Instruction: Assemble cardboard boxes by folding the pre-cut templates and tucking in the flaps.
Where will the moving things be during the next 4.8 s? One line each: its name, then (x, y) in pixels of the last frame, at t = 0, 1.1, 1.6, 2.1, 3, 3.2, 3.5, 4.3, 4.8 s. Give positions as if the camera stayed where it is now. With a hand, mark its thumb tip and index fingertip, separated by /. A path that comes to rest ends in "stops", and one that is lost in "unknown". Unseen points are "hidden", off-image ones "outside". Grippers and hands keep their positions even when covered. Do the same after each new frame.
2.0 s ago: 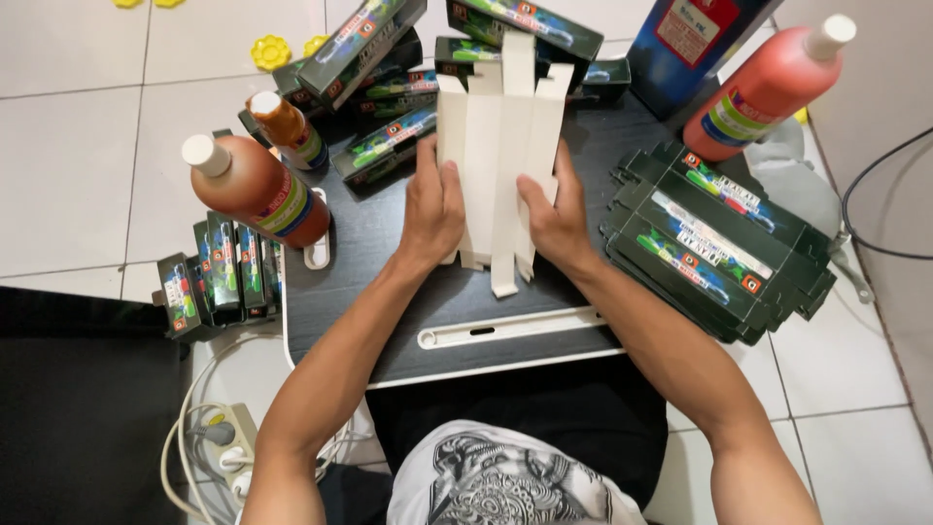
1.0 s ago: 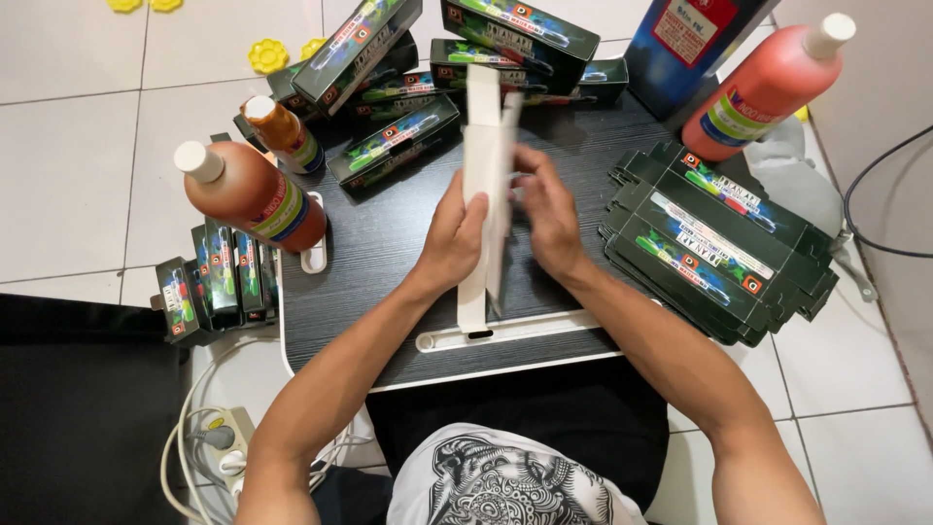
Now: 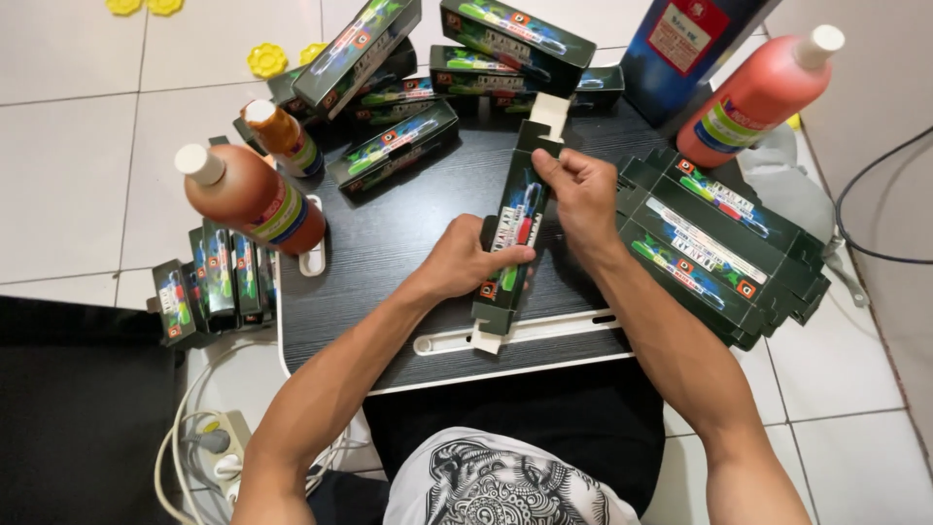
dark green cardboard box template: (519, 226) (539, 218) (529, 217) (510, 213) (531, 228) (532, 260) (521, 254) (523, 244) (546, 231)
left hand: (548, 266)/(526, 272) (531, 305)/(534, 307) (536, 246)/(544, 256) (523, 219)/(531, 238) (538, 233)/(548, 254) (540, 283)/(531, 297) (531, 272)/(514, 297) (546, 247)/(525, 283) (529, 198)/(493, 249)
right hand: (544, 153)/(545, 174) (593, 125)/(579, 173) (548, 136)/(542, 178) (522, 136)/(517, 183) (551, 179)/(554, 220) (551, 230)/(557, 265) (535, 218)/(537, 252) (532, 191)/(519, 237) (560, 163)/(549, 211)

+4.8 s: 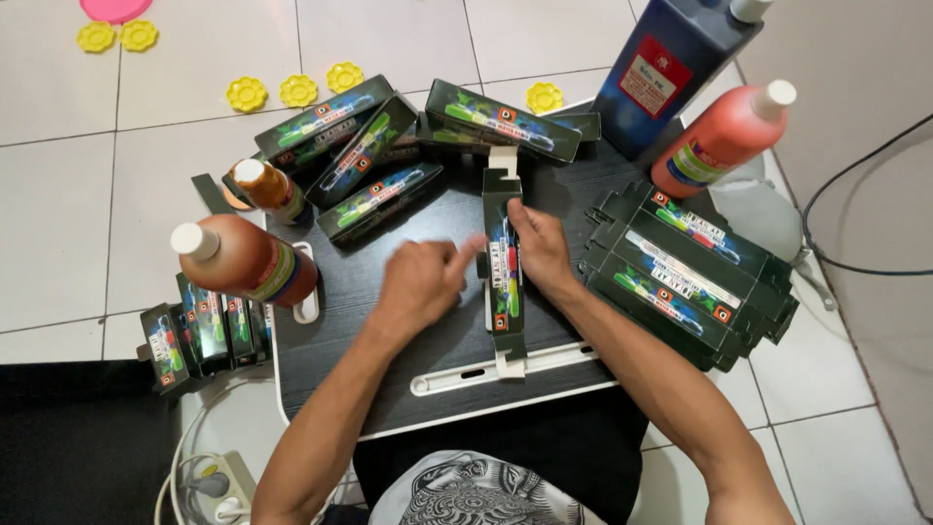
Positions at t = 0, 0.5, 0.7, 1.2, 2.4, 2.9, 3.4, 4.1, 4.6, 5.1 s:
dark green cardboard box template: (504, 265) (502, 261) (506, 259) (506, 257) (507, 254) (506, 256) (505, 256) (495, 255) (476, 281) (481, 261)
assembled dark green box: (503, 121) (528, 153) (532, 147) (562, 83) (522, 69) (531, 85) (525, 87) (525, 87) (499, 172) (527, 100)
assembled dark green box: (459, 139) (459, 139) (459, 139) (459, 139) (536, 90) (513, 119) stops
left hand: (483, 240)/(454, 287) (499, 129)/(525, 79) (492, 116)/(492, 120) (528, 116)/(519, 74) (500, 111)/(479, 53) (494, 113)/(488, 70) unknown
right hand: (513, 202)/(506, 247) (498, 196)/(517, 229) (498, 196)/(514, 229) (497, 198)/(520, 230) (498, 196)/(506, 231) (497, 196)/(509, 230) (497, 198)/(516, 232) (506, 181)/(514, 215) (545, 202)/(531, 164) (551, 127)/(564, 94)

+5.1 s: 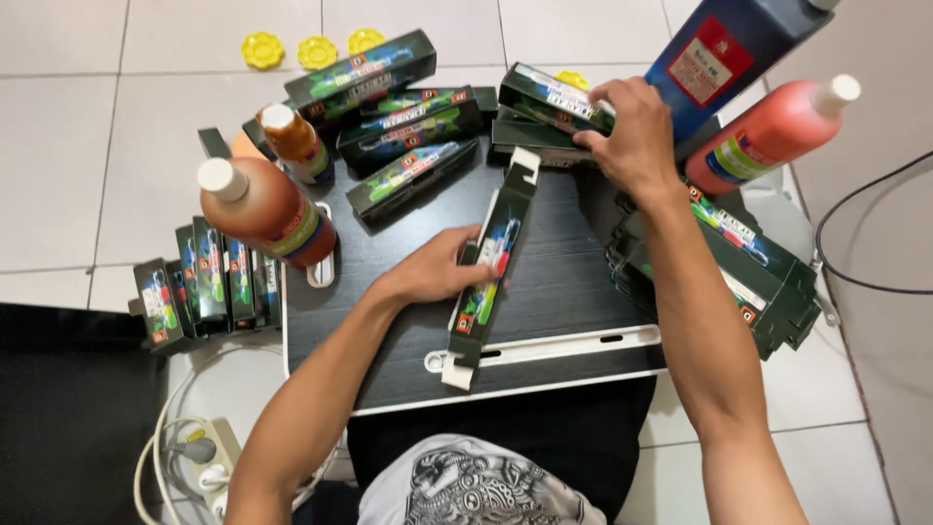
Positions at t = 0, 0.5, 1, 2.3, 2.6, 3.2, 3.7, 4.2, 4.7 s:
dark green cardboard box template: (491, 268) (507, 239) (503, 245) (507, 286) (512, 270) (508, 280) (510, 251) (499, 248) (503, 245)
left hand: (496, 272)/(500, 261) (522, 265)/(489, 222) (478, 253)/(459, 243) (470, 205)/(473, 193) (466, 199)/(492, 174) (511, 256)/(499, 204) (512, 291)/(506, 260) (513, 275)/(504, 244) (505, 272)/(496, 240)
right hand: (575, 133)/(593, 99) (505, 220)/(519, 182) (520, 225)/(529, 212) (526, 204)/(525, 173) (534, 182)/(533, 172) (529, 206)/(532, 197) (537, 242)/(544, 241) (530, 255)/(529, 258) (545, 243)/(534, 249)

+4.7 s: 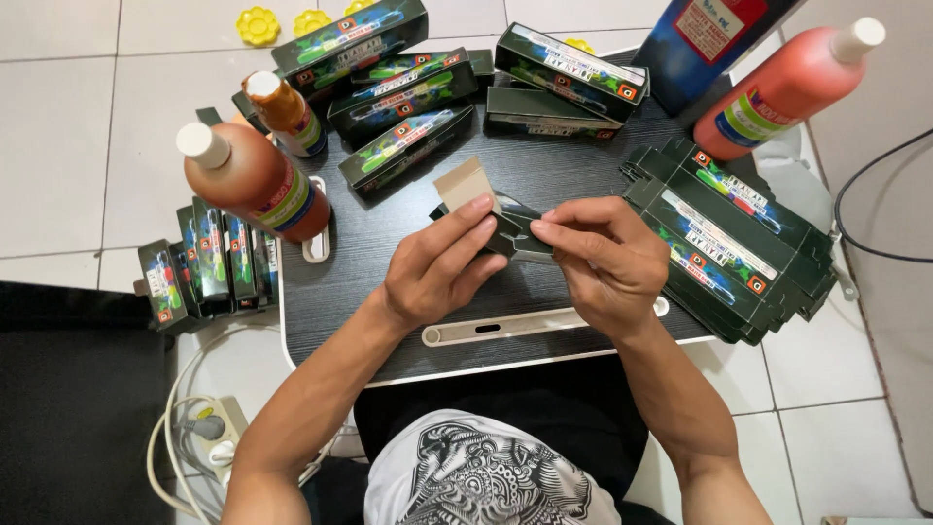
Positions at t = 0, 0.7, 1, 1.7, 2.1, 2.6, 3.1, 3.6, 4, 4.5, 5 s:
dark green cardboard box template: (503, 226) (498, 230) (502, 223) (496, 222) (498, 221) (497, 222) (531, 237) (522, 241) (546, 211) (533, 170) (525, 154)
left hand: (505, 254)/(495, 221) (512, 259)/(498, 217) (506, 254)/(508, 213) (509, 256)/(507, 227) (509, 251)/(504, 219) (510, 255)/(511, 236) (516, 252)/(509, 209) (511, 254)/(507, 239) (510, 249)/(507, 242) (522, 253)/(522, 256) (514, 246)/(517, 249)
right hand: (547, 224)/(535, 230) (528, 245)/(519, 255) (532, 227)/(517, 238) (521, 229)/(514, 240) (526, 228)/(510, 239) (530, 231)/(514, 249) (548, 216)/(538, 249) (549, 247)/(545, 267) (528, 296)/(543, 275) (539, 239)/(548, 232) (529, 233)/(530, 229)

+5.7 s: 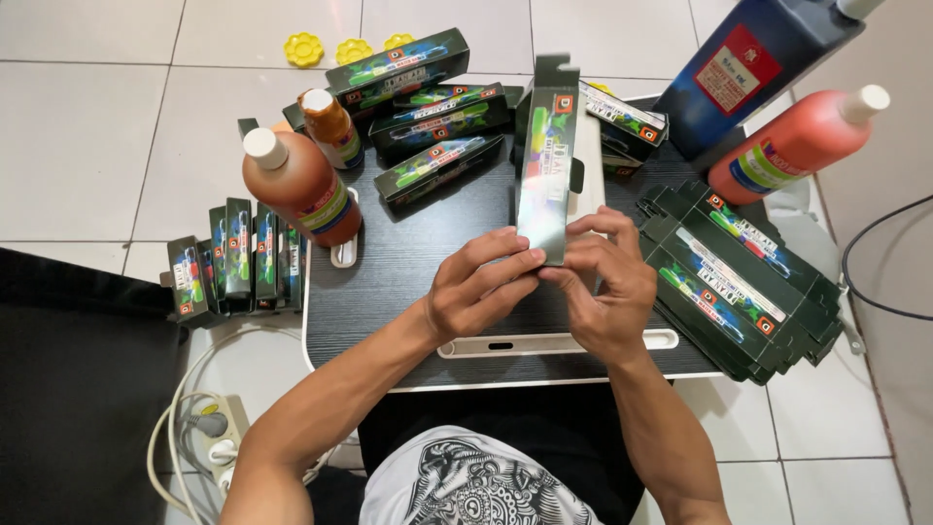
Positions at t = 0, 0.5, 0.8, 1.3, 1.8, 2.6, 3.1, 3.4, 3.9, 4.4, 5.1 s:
dark green cardboard box template: (554, 172) (560, 175) (579, 164) (550, 162) (532, 182) (502, 198) (498, 257) (523, 213) (570, 207) (563, 179) (568, 167)
left hand: (538, 275)/(540, 280) (547, 270)/(539, 280) (559, 277)/(544, 272) (557, 259)/(538, 224) (548, 240)/(530, 221) (515, 216)/(486, 212) (553, 265)/(523, 237) (523, 246)/(500, 181) (549, 244)/(535, 237) (544, 234)/(537, 230) (535, 229)/(534, 234)
right hand: (536, 264)/(545, 261) (535, 269)/(547, 260) (538, 263)/(553, 261) (532, 263)/(545, 266) (533, 276)/(543, 284) (535, 269)/(535, 274) (513, 275)/(513, 246) (543, 247)/(545, 219) (592, 234)/(575, 205) (560, 255)/(555, 225) (572, 243)/(571, 222)

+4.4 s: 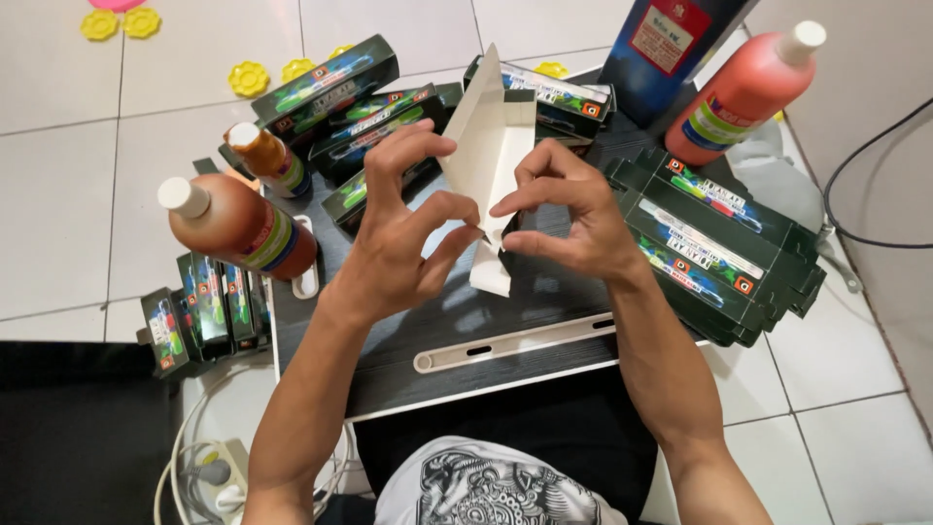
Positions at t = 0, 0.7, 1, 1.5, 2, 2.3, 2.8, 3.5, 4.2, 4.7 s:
dark green cardboard box template: (491, 163) (497, 149) (494, 153) (485, 171) (485, 186) (491, 175) (488, 172) (489, 161) (514, 166) (519, 186)
left hand: (480, 222)/(473, 219) (478, 218)/(475, 223) (475, 215)/(469, 219) (477, 209)/(476, 214) (489, 208)/(489, 212) (485, 219)/(490, 223) (483, 220)/(481, 227) (483, 224)/(489, 231) (459, 209)/(461, 203) (510, 228)/(467, 205)
right hand: (505, 240)/(496, 210) (514, 226)/(512, 205) (509, 227)/(510, 214) (508, 228)/(502, 221) (504, 215)/(503, 208) (490, 216)/(493, 214) (493, 216)/(491, 219) (490, 210)/(486, 214) (511, 185)/(515, 199) (522, 170)/(518, 182)

